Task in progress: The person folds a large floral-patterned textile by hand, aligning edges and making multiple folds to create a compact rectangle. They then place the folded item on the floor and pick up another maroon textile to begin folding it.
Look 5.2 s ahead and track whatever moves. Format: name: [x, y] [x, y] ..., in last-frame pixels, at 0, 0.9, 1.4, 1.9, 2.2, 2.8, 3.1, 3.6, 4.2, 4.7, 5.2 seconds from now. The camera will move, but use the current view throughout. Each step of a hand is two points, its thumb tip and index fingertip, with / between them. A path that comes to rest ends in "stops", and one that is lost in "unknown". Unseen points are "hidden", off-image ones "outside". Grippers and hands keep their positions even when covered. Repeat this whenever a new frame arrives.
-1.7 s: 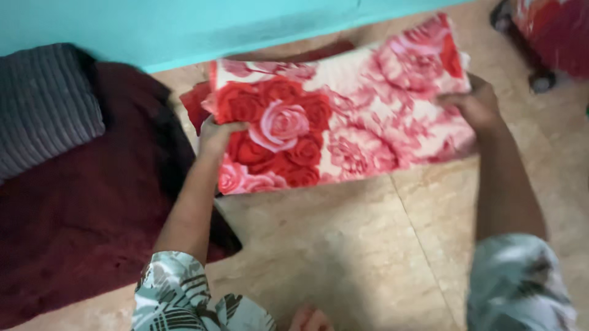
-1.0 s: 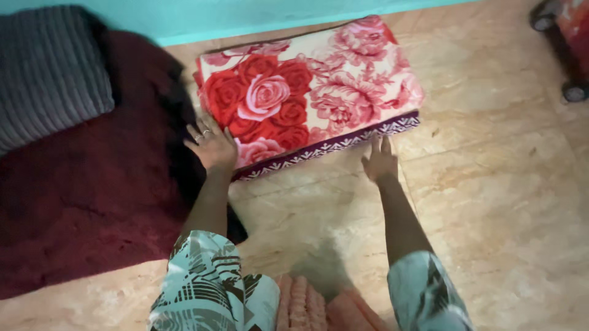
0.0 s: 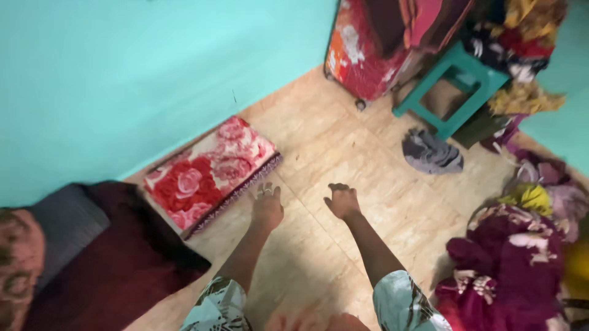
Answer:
maroon floral blanket: [504, 271] [504, 271] [504, 271] [504, 271] [504, 271] [499, 236] [486, 237] [518, 199] outside outside [570, 166]
left hand: [278, 205]/[276, 187] [376, 192]/[376, 167] [398, 198]/[399, 177] [450, 234]/[454, 220] [479, 241]/[484, 229] [476, 226]/[476, 219] [467, 229]/[464, 219] [505, 215]/[507, 198] outside outside outside/[566, 93]
right hand: [325, 197]/[331, 183] [510, 241]/[515, 231] [556, 285]/[559, 278] outside [527, 290]/[525, 294] [436, 241]/[438, 230] [437, 253]/[442, 250] [539, 244]/[538, 247] outside outside [569, 175]/outside

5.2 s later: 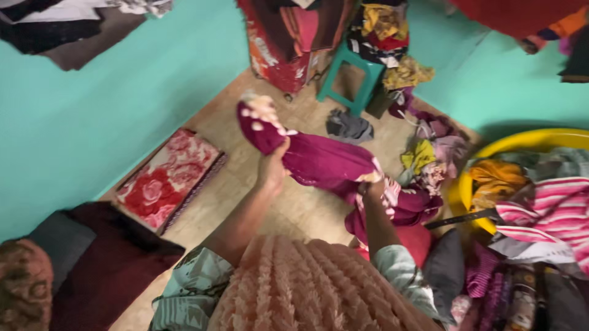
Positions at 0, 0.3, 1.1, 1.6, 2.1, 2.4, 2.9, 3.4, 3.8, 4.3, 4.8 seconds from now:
maroon floral blanket: [331, 165] [302, 138] [289, 168] [287, 183] [275, 184] [253, 173] [261, 169] [286, 152] [301, 151] [294, 150] [295, 136]
left hand: [286, 140]/[285, 134] [228, 132]/[235, 130] [271, 171]/[251, 130] [277, 159]/[269, 149] [249, 165]/[247, 152] [195, 157]/[186, 145] [247, 166]/[228, 118] [281, 125]/[267, 107] [285, 139]/[264, 107] [286, 131]/[274, 103] [274, 105]/[270, 102]
right hand: [355, 168]/[384, 163] [359, 101]/[370, 94] [292, 141]/[294, 130] [328, 167]/[327, 160] [295, 196]/[308, 170] [296, 168]/[297, 169] [276, 149]/[276, 142] [316, 172]/[319, 142] [318, 147]/[318, 133] [312, 113]/[307, 106] [326, 131]/[319, 122]

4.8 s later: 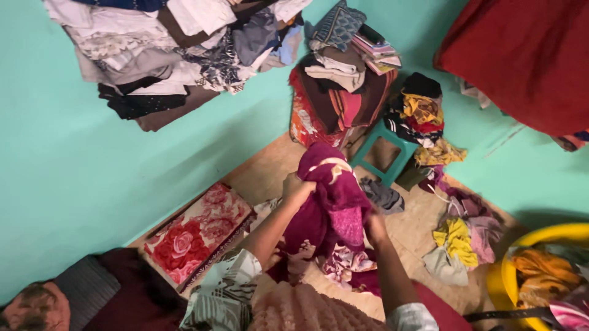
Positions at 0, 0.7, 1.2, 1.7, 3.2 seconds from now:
maroon floral blanket: [329, 211] [297, 194] [312, 198] [309, 217] [310, 229]
left hand: [314, 184]/[311, 180] [249, 166]/[259, 157] [299, 193]/[283, 166] [300, 181]/[298, 173] [329, 208]/[329, 200]
right hand: [360, 210]/[352, 200] [356, 177]/[349, 177] [360, 135]/[354, 140] [346, 175]/[351, 156] [328, 228]/[331, 201]

